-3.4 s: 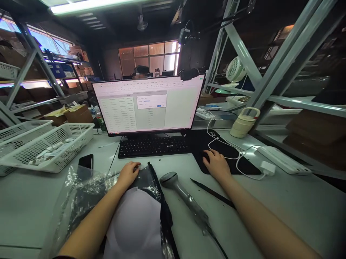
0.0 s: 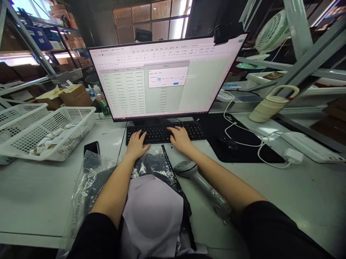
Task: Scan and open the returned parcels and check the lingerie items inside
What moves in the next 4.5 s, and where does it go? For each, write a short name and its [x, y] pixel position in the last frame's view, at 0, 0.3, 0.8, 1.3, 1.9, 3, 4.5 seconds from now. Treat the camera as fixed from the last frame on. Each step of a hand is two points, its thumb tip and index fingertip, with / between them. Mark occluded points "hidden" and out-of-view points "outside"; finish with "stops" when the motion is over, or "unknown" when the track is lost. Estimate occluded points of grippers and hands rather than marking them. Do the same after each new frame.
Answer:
right hand: [172, 136]/[167, 128] [178, 131]/[173, 121] [170, 132]/[166, 124] [160, 135]/[155, 130] [164, 134]/[157, 128] [165, 132]/[159, 123] [160, 137]/[154, 135]

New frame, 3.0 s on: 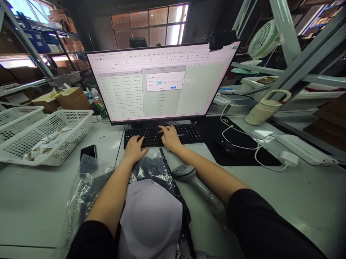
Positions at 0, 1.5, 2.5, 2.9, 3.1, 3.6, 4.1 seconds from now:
right hand: [164, 136]/[157, 127] [158, 140]/[152, 138] [155, 138]/[150, 131] [154, 139]/[152, 128] [172, 135]/[171, 126] [215, 145]/[213, 139] [222, 147]/[220, 141]

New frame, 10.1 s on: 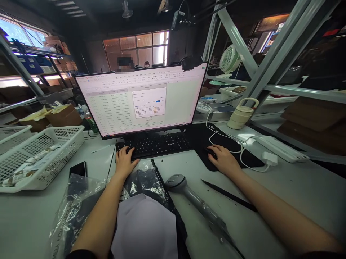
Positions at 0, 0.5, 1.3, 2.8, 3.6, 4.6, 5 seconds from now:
left hand: [137, 159]/[133, 148] [137, 159]/[133, 149] [137, 159]/[135, 150] [135, 165]/[129, 152] stops

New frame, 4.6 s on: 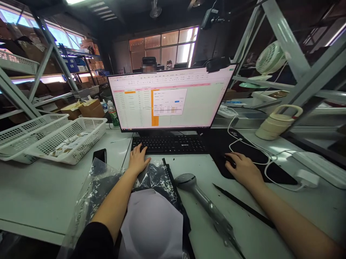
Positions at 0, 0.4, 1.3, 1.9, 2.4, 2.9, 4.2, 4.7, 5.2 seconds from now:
left hand: [149, 158]/[146, 147] [148, 157]/[143, 144] [149, 154]/[145, 143] [149, 154]/[146, 144] [150, 155]/[146, 144] [149, 153]/[146, 143] [145, 218]/[136, 196] stops

